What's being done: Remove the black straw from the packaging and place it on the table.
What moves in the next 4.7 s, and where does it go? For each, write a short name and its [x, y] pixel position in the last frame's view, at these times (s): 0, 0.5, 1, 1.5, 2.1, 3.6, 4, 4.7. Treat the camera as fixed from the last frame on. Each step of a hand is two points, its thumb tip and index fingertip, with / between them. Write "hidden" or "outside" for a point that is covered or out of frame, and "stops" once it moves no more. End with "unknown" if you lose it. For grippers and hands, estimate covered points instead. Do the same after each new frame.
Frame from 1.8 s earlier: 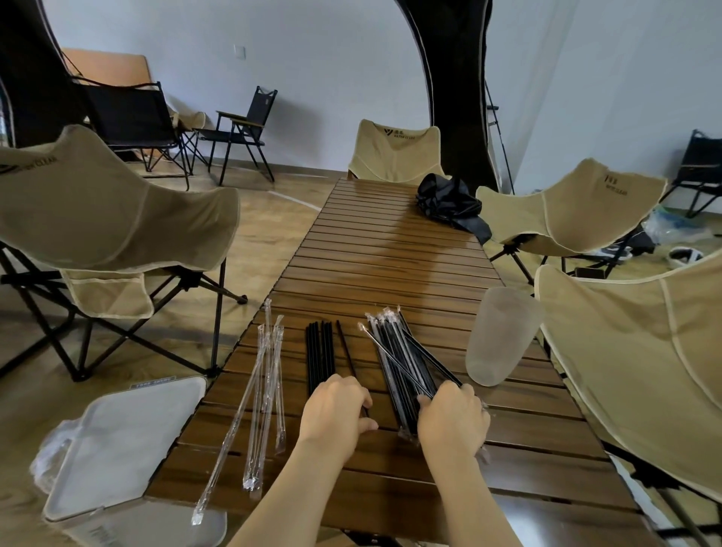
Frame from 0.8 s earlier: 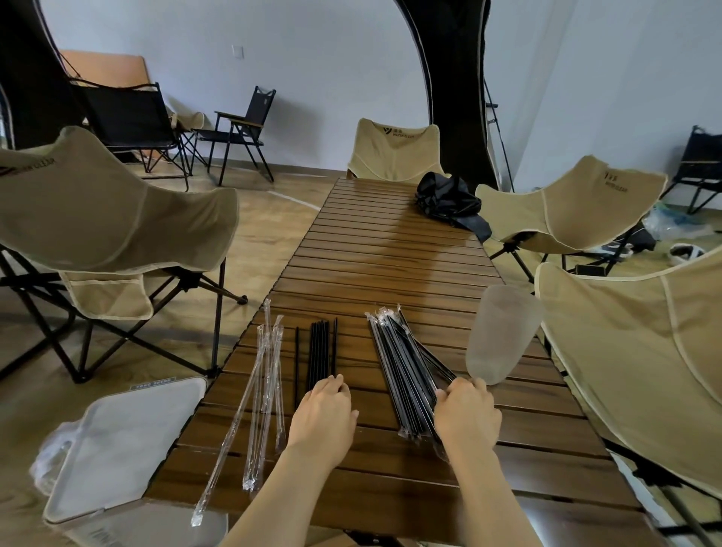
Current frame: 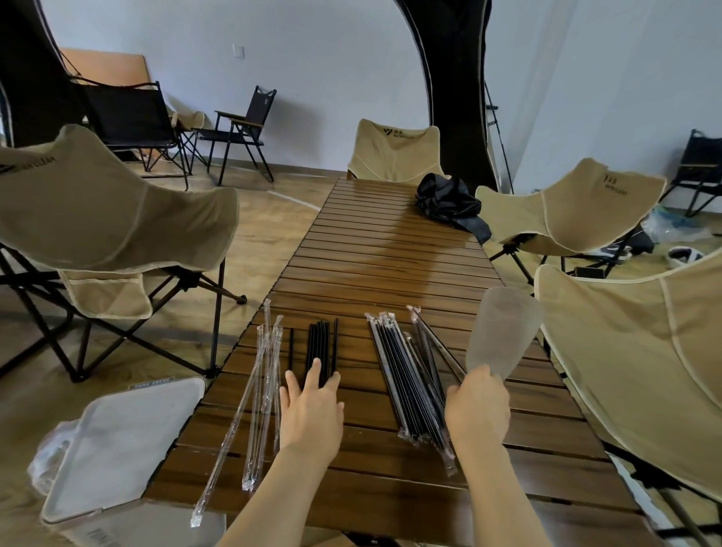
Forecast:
black straw: hidden [428, 353] [372, 358] [347, 368] [356, 380] [348, 373] [349, 372] [389, 355]
clear plastic straw wrapper: hidden [429, 353] [373, 358] [342, 365] [347, 379] [342, 373] [340, 372] [310, 360]
left hand: [339, 392]/[335, 359] [342, 395]/[339, 365] [365, 368]/[351, 342] [362, 359]/[363, 374] [370, 386]/[372, 390] [363, 375]/[370, 379] [358, 371]/[366, 387] [316, 357]/[326, 371]
right hand: [456, 385]/[469, 379] [433, 367]/[439, 360] [403, 368]/[396, 361] [427, 363]/[422, 365] [404, 375]/[399, 374] [396, 377]/[395, 382] [406, 374]/[400, 377] [454, 349]/[444, 356]

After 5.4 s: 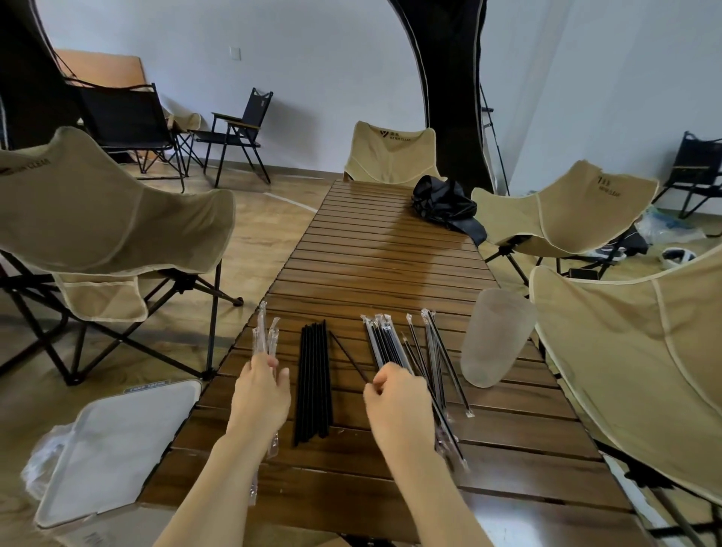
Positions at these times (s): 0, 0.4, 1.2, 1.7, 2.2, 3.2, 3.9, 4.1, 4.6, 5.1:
black straw: [365, 378] [333, 382] [331, 398] stops
black straw: hidden hidden [388, 382] [361, 357] [338, 370] [335, 373] [329, 376] [333, 380] [338, 384] [351, 375]
clear plastic straw wrapper: hidden hidden [388, 382] [356, 356] [329, 370] [327, 372] [323, 376] [327, 378] [324, 377] [309, 367]
black straw: hidden hidden [398, 384] [359, 363] [344, 429] stops
clear plastic straw wrapper: hidden hidden [398, 384] [359, 363] [344, 429] stops
left hand: [286, 367]/[276, 359] [291, 394]/[279, 358] [344, 394]/[330, 362] [356, 372]/[366, 340] [351, 361]/[356, 374] [360, 369]/[366, 381] [354, 370]/[365, 382] [360, 372]/[368, 383] [338, 370]/[354, 365] [325, 364]/[335, 351]
right hand: [370, 379]/[371, 375] [333, 406]/[343, 395] [395, 403]/[405, 400] [413, 371]/[407, 373] [407, 366]/[397, 368] [385, 380]/[379, 372] [391, 378]/[387, 380] [386, 382]/[382, 384] [411, 391]/[403, 392] [425, 377]/[414, 374]

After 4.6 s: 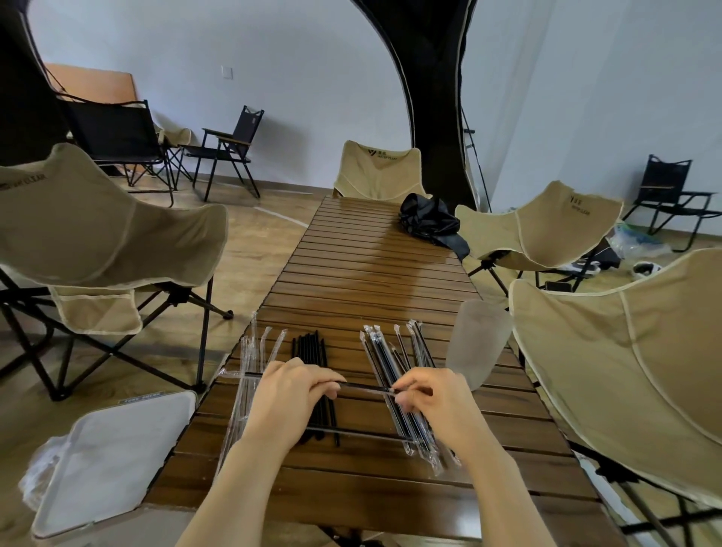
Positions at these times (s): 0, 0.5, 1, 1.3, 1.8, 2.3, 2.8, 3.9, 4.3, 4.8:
black straw: [336, 383] [348, 375] [374, 365] [413, 345] [342, 388] stops
clear plastic straw wrapper: [320, 381] [307, 373] [284, 364] [245, 367] [256, 385] [256, 388] [252, 379] hidden hidden hidden
black straw: [337, 432] [337, 432] [337, 432] [337, 432] [329, 431] [330, 418] [340, 391] [317, 354] [321, 336] [327, 335]
clear plastic straw wrapper: [337, 432] [337, 432] [337, 432] [337, 432] [329, 431] [330, 418] [340, 391] [317, 354] [321, 336] [327, 335]
left hand: [333, 375]/[348, 370] [322, 369]/[331, 358] [288, 364]/[296, 350] [253, 356]/[246, 350] [266, 398]/[265, 369] [261, 406]/[267, 371] [276, 407]/[266, 363] [290, 337]/[308, 332] [301, 318]/[325, 317] [281, 310]/[303, 310]
right hand: [400, 394]/[393, 394] [412, 380]/[403, 378] [448, 366]/[437, 371] [457, 373]/[452, 374] [337, 413]/[348, 395] [343, 417]/[348, 418] [349, 403]/[349, 405] [369, 380]/[360, 383] [372, 368]/[361, 376] [391, 362]/[380, 363]

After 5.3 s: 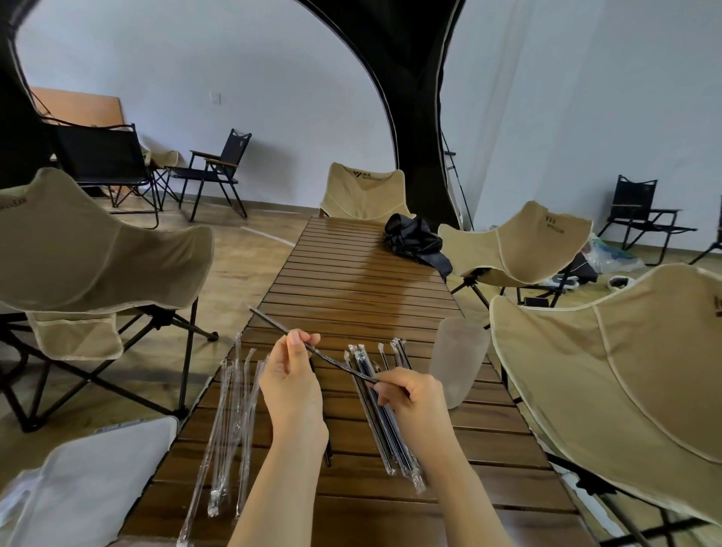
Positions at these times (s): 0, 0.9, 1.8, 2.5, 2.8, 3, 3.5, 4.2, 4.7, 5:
black straw: [324, 355] [328, 372] [325, 371] [314, 369] [321, 373] [314, 368] [320, 375] [318, 376] [349, 402] [350, 395]
clear plastic straw wrapper: [324, 355] [328, 372] [325, 371] [314, 369] [318, 372] [311, 367] [317, 374] [310, 373] [334, 407] [334, 400]
left hand: [292, 333]/[313, 334] [283, 343]/[295, 340] [301, 347]/[315, 345] [314, 361]/[325, 357] [322, 366]/[331, 362] [310, 360]/[321, 356] [324, 370]/[336, 367] [289, 361]/[292, 359] [323, 408]/[331, 401] [310, 410]/[317, 400]
right hand: [380, 378]/[367, 385] [382, 385]/[366, 388] [378, 384]/[365, 384] [368, 387]/[365, 403] [359, 384]/[352, 385] [360, 389]/[357, 378] [358, 385]/[354, 398] [379, 390]/[372, 402] [411, 376]/[401, 377] [415, 378]/[406, 377]

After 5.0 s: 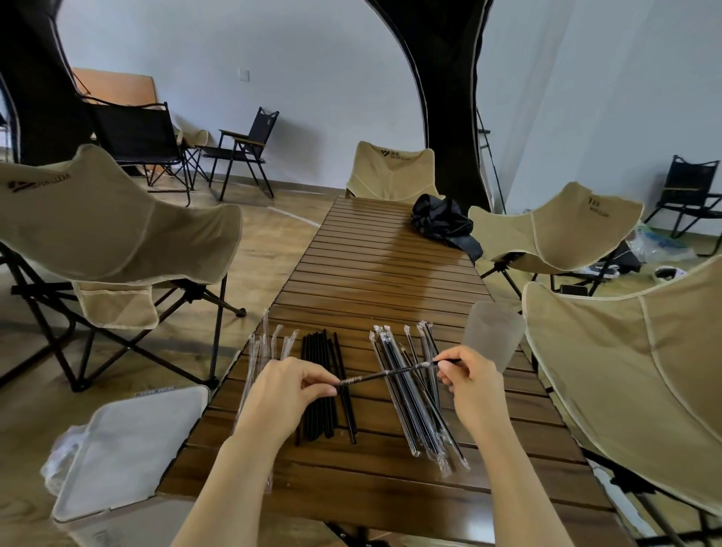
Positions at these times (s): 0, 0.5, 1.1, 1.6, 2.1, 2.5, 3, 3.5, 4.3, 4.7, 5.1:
black straw: [378, 376] [386, 370] [406, 361] [404, 376] [403, 369] [400, 360] [404, 380] [429, 376] [378, 363] [343, 387] [345, 386]
clear plastic straw wrapper: [361, 379] [364, 373] [393, 358] [391, 377] [390, 366] [380, 357] [365, 385] [311, 365] [249, 390] [230, 399] [227, 421]
left hand: [336, 387]/[343, 378] [321, 378]/[325, 387] [312, 374]/[311, 354] [324, 381]/[336, 372] [322, 363]/[318, 364] [293, 342]/[287, 349] [351, 394]/[357, 376] [288, 364]/[296, 367] [265, 390]/[265, 380] [278, 413]/[283, 385] [287, 401]/[286, 377]
right hand: [444, 362]/[435, 361] [450, 368]/[441, 361] [477, 375]/[469, 368] [476, 377]/[464, 369] [464, 379]/[459, 372] [469, 369]/[464, 371] [474, 363]/[471, 366] [507, 377]/[496, 379] [384, 378]/[386, 384] [334, 409]/[343, 408] [394, 413]/[403, 394]

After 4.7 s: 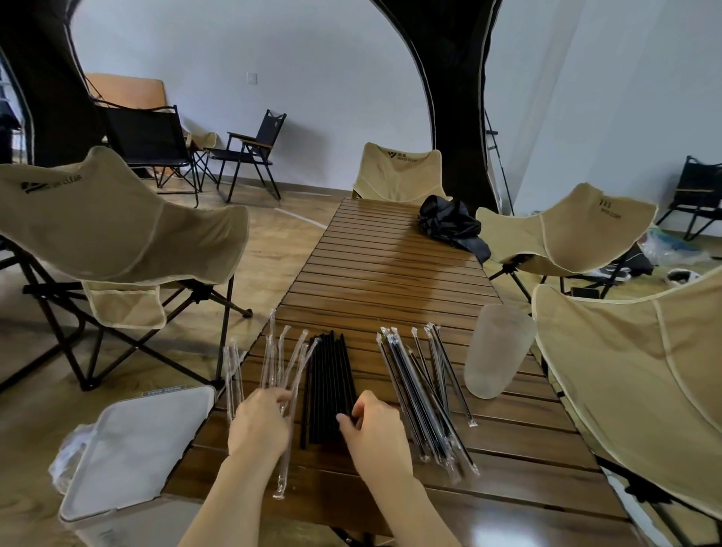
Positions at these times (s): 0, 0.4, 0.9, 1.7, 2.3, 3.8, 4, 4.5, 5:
clear plastic straw wrapper: [237, 400] [233, 426] stops
black straw in clear wrapper: hidden hidden [415, 399] [383, 350] [349, 366] [360, 361] [361, 364] [351, 368] [355, 364]
left hand: [284, 415]/[289, 387] [293, 402]/[293, 378] [346, 387]/[349, 380] [377, 371]/[360, 346] [322, 343]/[273, 319] [333, 333]/[357, 351] [336, 340]/[360, 356] [287, 328]/[318, 332] [295, 333]/[322, 345]
right hand: [341, 411]/[350, 411] [402, 417]/[411, 397] [415, 419]/[417, 417] [419, 390]/[413, 375] [399, 400]/[387, 404] [411, 390]/[398, 393] [407, 385]/[398, 388] [402, 393]/[389, 394] [401, 383]/[395, 384]

